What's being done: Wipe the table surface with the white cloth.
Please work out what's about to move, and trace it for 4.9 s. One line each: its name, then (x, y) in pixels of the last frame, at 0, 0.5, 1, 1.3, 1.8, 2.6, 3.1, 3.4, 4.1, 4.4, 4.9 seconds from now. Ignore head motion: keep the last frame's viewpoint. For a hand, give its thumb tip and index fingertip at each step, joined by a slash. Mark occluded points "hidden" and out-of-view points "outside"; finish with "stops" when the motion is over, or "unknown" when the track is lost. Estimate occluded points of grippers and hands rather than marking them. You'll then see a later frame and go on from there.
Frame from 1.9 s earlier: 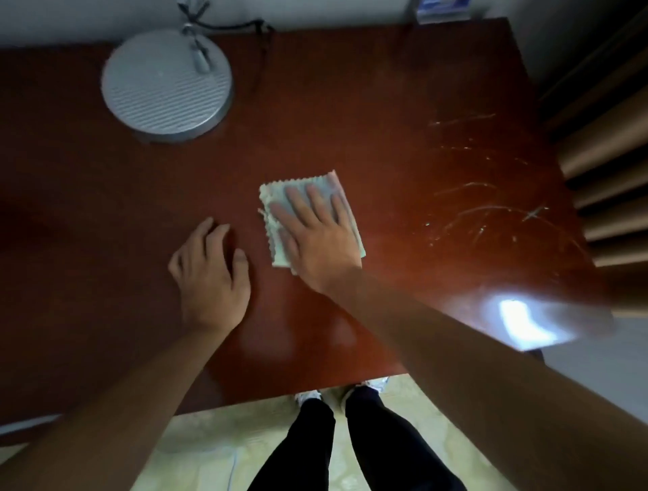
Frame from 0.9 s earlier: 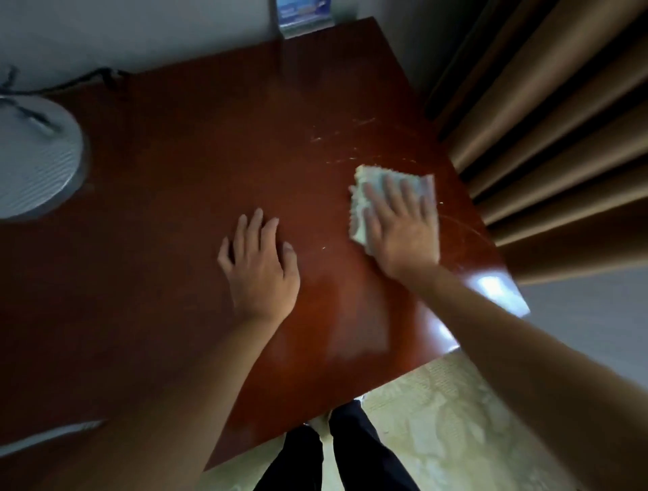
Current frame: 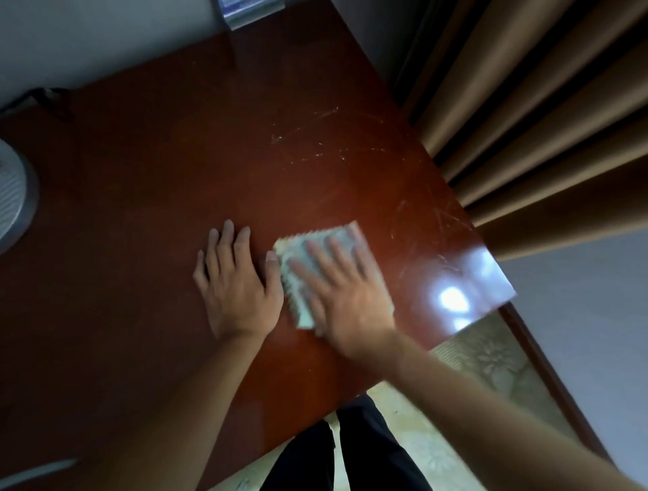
white cloth with zigzag edge: (330, 275) (339, 270) (372, 280) (408, 242) (350, 208) (335, 288) (319, 312) (319, 198) (296, 126) (322, 159) (357, 150)
left hand: (266, 253)/(241, 231) (266, 256)/(241, 232) (267, 256)/(240, 232) (265, 254)/(239, 231) (261, 251)/(241, 230) (266, 254)/(239, 231) (266, 255)/(242, 231) (264, 254)/(242, 232) (250, 181)/(235, 159) (262, 163)/(248, 150) (265, 163)/(248, 148)
right hand: (307, 290)/(297, 251) (317, 277)/(309, 241) (352, 287)/(346, 253) (385, 246)/(393, 214) (324, 211)/(321, 182) (315, 296)/(304, 262) (288, 325)/(283, 294) (294, 201)/(293, 177) (273, 131)/(269, 105) (297, 165)/(289, 141) (337, 158)/(326, 131)

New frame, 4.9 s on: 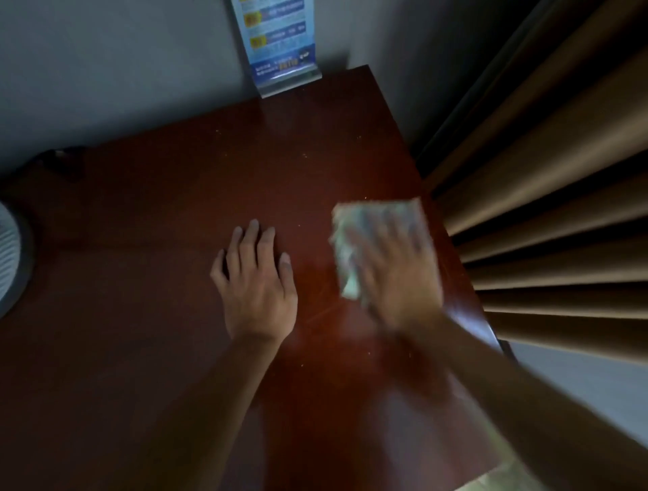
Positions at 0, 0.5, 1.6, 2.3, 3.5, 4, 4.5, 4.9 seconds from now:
white cloth with zigzag edge: (383, 250) (366, 312) (377, 198) (314, 221) (279, 191) (283, 277) (294, 356) (354, 349)
left hand: (279, 254)/(264, 232) (279, 254)/(265, 232) (270, 265)/(264, 232) (276, 258)/(263, 232) (270, 261)/(265, 234) (220, 316)/(216, 288) (236, 393)/(229, 358) (239, 391)/(237, 361)
right hand: (359, 256)/(350, 222) (342, 319)/(332, 284) (352, 200)/(352, 170) (292, 237)/(280, 206) (263, 212)/(246, 190) (264, 301)/(244, 266) (266, 367)/(263, 324) (326, 348)/(331, 307)

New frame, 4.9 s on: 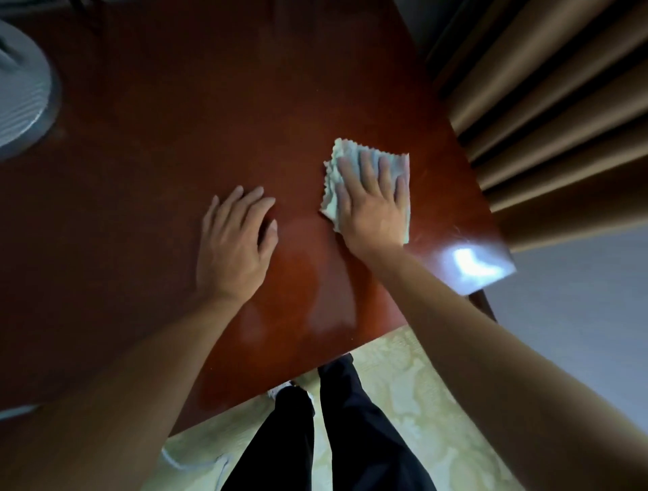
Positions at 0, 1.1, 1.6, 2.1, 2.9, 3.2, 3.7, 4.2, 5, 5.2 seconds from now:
white cloth with zigzag edge: (368, 191) (434, 248) (295, 151) (330, 120) (354, 291) (340, 295) (183, 305) outside (255, 251) (395, 223)
left hand: (269, 221)/(265, 198) (345, 197)/(341, 174) (228, 176)/(216, 154) (256, 219)/(250, 197) (286, 316)/(276, 291) (264, 328)/(253, 304) (90, 372)/(80, 344) outside (195, 296)/(200, 254) (298, 270)/(306, 239)
right hand: (345, 187)/(348, 157) (411, 247)/(410, 222) (275, 182)/(261, 137) (314, 120)/(307, 94) (340, 321)/(314, 292) (324, 324)/(299, 294) (157, 336)/(152, 299) outside (227, 265)/(221, 225) (371, 225)/(373, 192)

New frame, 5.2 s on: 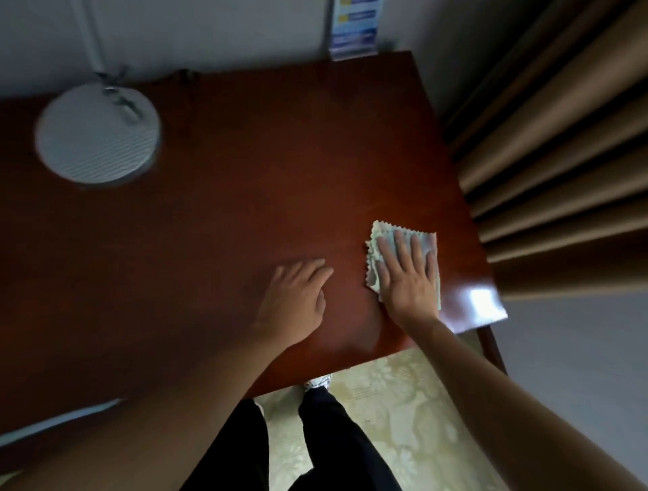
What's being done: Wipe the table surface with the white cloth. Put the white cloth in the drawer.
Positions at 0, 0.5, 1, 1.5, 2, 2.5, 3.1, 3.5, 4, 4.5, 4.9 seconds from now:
white cloth with zigzag edge: (403, 264) (387, 295) (277, 309) (109, 383) outside outside outside outside outside outside outside
left hand: (320, 293)/(328, 269) (340, 286)/(346, 265) (189, 345)/(197, 330) (1, 448)/(15, 416) outside outside outside outside outside outside outside
right hand: (382, 263)/(387, 236) (368, 293)/(373, 263) (249, 325)/(249, 292) (53, 412)/(56, 368) outside outside outside outside outside/(14, 451) outside outside

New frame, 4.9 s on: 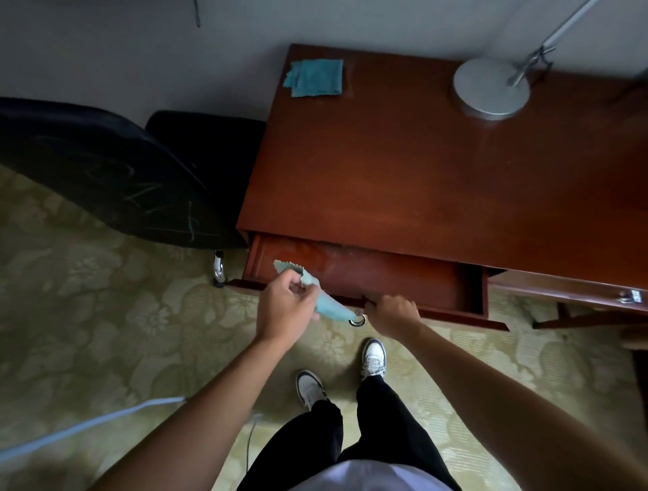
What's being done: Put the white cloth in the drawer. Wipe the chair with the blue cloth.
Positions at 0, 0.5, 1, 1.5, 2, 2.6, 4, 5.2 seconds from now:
white cloth with zigzag edge: (318, 296) (351, 290) (343, 277) (316, 303) (316, 303) hidden hidden hidden
wooden desk drawer: (364, 283) (364, 306) (362, 313) (360, 314) (361, 279) (342, 247) hidden (265, 237)
blue cloth: (315, 78) (315, 78) (315, 78) (315, 78) (315, 78) (315, 78) (351, 79) outside
left hand: (312, 288)/(309, 295) (339, 289)/(334, 294) (331, 280)/(328, 282) (286, 339)/(287, 355) (282, 289)/(278, 295) (297, 217)/(302, 228) (340, 74)/(332, 76) outside
right hand: (372, 301)/(370, 304) (360, 340)/(373, 338) (363, 307)/(355, 285) (328, 370)/(332, 339) (348, 310)/(357, 322) (349, 252)/(346, 252) (354, 113)/(357, 112) outside

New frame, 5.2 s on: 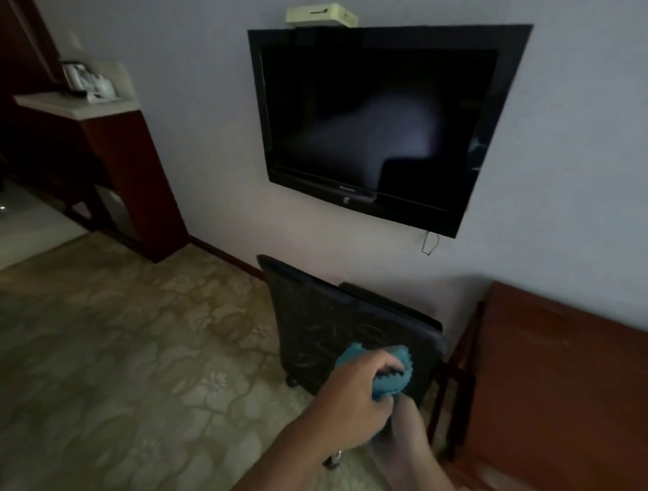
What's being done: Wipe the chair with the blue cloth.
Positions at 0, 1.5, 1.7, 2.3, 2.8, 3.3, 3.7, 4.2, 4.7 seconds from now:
blue cloth: (380, 368) (283, 272) (278, 268) (395, 327) (417, 335) (383, 327) (383, 346) (339, 327) (322, 318)
left hand: (389, 395)/(404, 365) (261, 257)/(270, 251) (258, 253)/(268, 245) (335, 279)/(341, 284) (349, 292)/(349, 295) (349, 308)/(357, 300) (344, 307)/(354, 300) (331, 302)/(347, 297) (298, 271)/(310, 265)
right hand: (372, 394)/(363, 376) (260, 274)/(271, 251) (260, 274)/(269, 246) (398, 320)/(411, 303) (396, 335)/(425, 338) (367, 325)/(391, 327) (370, 347)/(389, 337) (327, 323)/(336, 311) (316, 322)/(312, 305)

